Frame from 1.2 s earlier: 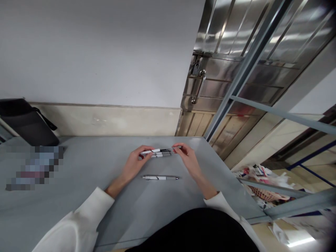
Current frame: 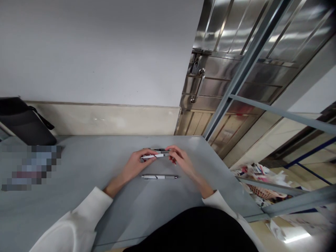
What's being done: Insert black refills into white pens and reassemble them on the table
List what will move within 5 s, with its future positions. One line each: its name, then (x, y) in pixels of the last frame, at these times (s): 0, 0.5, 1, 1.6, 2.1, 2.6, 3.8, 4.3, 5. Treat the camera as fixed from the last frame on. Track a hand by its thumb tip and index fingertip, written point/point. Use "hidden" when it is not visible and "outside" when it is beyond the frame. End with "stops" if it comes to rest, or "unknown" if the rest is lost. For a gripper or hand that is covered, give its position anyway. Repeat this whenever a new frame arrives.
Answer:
white retractable pen: (155, 156) (155, 157) (155, 156) (155, 156) (154, 151) (151, 153) (180, 147) stops
left hand: (156, 158)/(159, 155) (157, 158)/(159, 156) (156, 158)/(159, 155) (156, 157)/(158, 155) (155, 152)/(155, 150) (154, 149)/(153, 147) (150, 152)/(152, 158) stops
right hand: (168, 151)/(165, 152) (168, 149)/(165, 153) (170, 149)/(167, 152) (169, 150)/(166, 151) (166, 153)/(163, 156) (155, 143)/(153, 146) (190, 131)/(186, 139) (190, 132)/(185, 139) (189, 132)/(185, 137)

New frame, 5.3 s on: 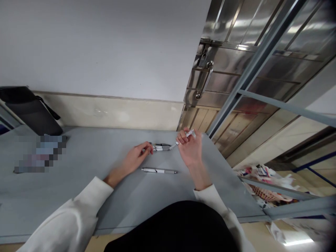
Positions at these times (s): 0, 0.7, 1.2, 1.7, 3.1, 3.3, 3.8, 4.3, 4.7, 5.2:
white retractable pen: (182, 140) (181, 140) (181, 140) (172, 143) (158, 172) (158, 171) (158, 172) (158, 175) (159, 175) (158, 179)
left hand: (152, 147)/(153, 154) (152, 148)/(152, 154) (152, 148)/(153, 154) (151, 146)/(153, 142) (152, 175)/(153, 170) (152, 175)/(153, 170) (152, 178)/(152, 172) (152, 181)/(153, 172) (153, 184)/(154, 174) (150, 157)/(151, 156)
right hand: (194, 126)/(187, 132) (193, 126)/(187, 132) (192, 126)/(187, 131) (169, 135)/(167, 136) (166, 169)/(165, 168) (166, 173)/(166, 171) (164, 175)/(163, 173) (167, 172)/(166, 172) stops

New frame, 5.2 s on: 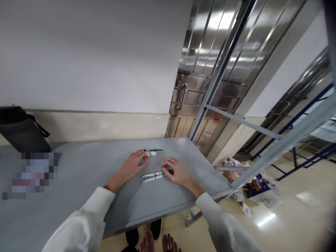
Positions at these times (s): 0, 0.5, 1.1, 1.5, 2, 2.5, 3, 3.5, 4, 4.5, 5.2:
left hand: (148, 161)/(149, 161) (147, 158)/(149, 156) (148, 157)/(149, 157) (144, 151)/(148, 151) (141, 150)/(143, 156) (142, 150)/(142, 159) (145, 155)/(147, 152) (145, 153)/(147, 154) (146, 153)/(148, 151) stops
right hand: (164, 169)/(164, 169) (166, 165)/(165, 167) (160, 148)/(159, 150) (161, 151)/(158, 152) (160, 151)/(158, 156) (163, 150)/(158, 156) (165, 155)/(159, 158) (165, 155)/(158, 157) (158, 151)/(156, 152) stops

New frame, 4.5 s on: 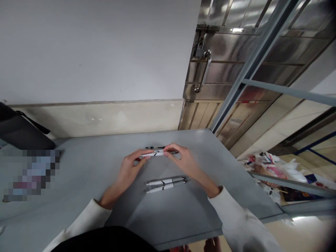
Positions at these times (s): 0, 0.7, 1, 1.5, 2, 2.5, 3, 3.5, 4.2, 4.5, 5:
white retractable pen: (156, 153) (156, 153) (155, 153) (153, 151) (149, 150) (148, 149) (150, 150) (145, 147) stops
black ink refill: hidden hidden hidden hidden (164, 146) (163, 145) (164, 147) (169, 140) stops
translucent gray pen tip section: hidden hidden (170, 150) (172, 145) (177, 141) (181, 139) hidden hidden hidden hidden hidden
left hand: (149, 157)/(154, 152) (149, 156)/(153, 152) (148, 154)/(153, 155) (149, 154)/(152, 150) (147, 152)/(149, 149) stops
right hand: (164, 153)/(164, 153) (165, 150)/(164, 152) (165, 152)/(166, 150) (170, 145)/(168, 146) (175, 141)/(174, 142) (179, 138)/(177, 139) (172, 144)/(169, 151) (181, 137)/(178, 144) (181, 138)/(178, 138) stops

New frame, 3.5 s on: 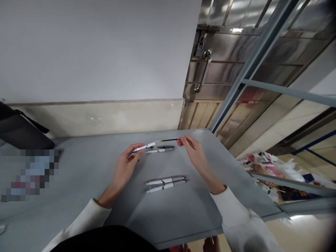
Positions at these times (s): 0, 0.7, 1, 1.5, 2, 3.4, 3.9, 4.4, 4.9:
black ink refill: (169, 140) (167, 138) (167, 138) (167, 138) (168, 137) (172, 141) (170, 142) (165, 148) (165, 147)
right hand: (181, 137)/(178, 143) (181, 138)/(178, 137) (181, 138)/(178, 138) (181, 138)/(178, 138) (181, 137)/(179, 139) (187, 134)/(186, 145) (184, 136)/(183, 145) (171, 146)/(170, 151) (179, 141)/(172, 145)

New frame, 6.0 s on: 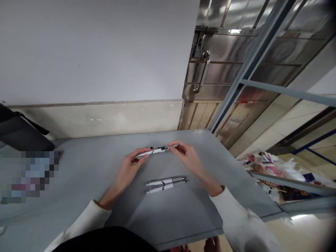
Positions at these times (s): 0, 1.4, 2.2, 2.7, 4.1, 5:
white retractable pen: (151, 152) (156, 155) (154, 155) (155, 155) (162, 149) (184, 142)
translucent gray pen tip section: (174, 146) (170, 154) (169, 152) (168, 154) hidden hidden
left hand: (148, 154)/(151, 150) (151, 157)/(153, 153) (150, 157)/(152, 153) (150, 157)/(152, 154) (148, 154)/(149, 158) (147, 154)/(148, 158)
right hand: (170, 147)/(168, 147) (168, 147)/(165, 152) (167, 150)/(164, 151) (168, 149)/(164, 151) (167, 132)/(166, 137) (197, 124)/(192, 135)

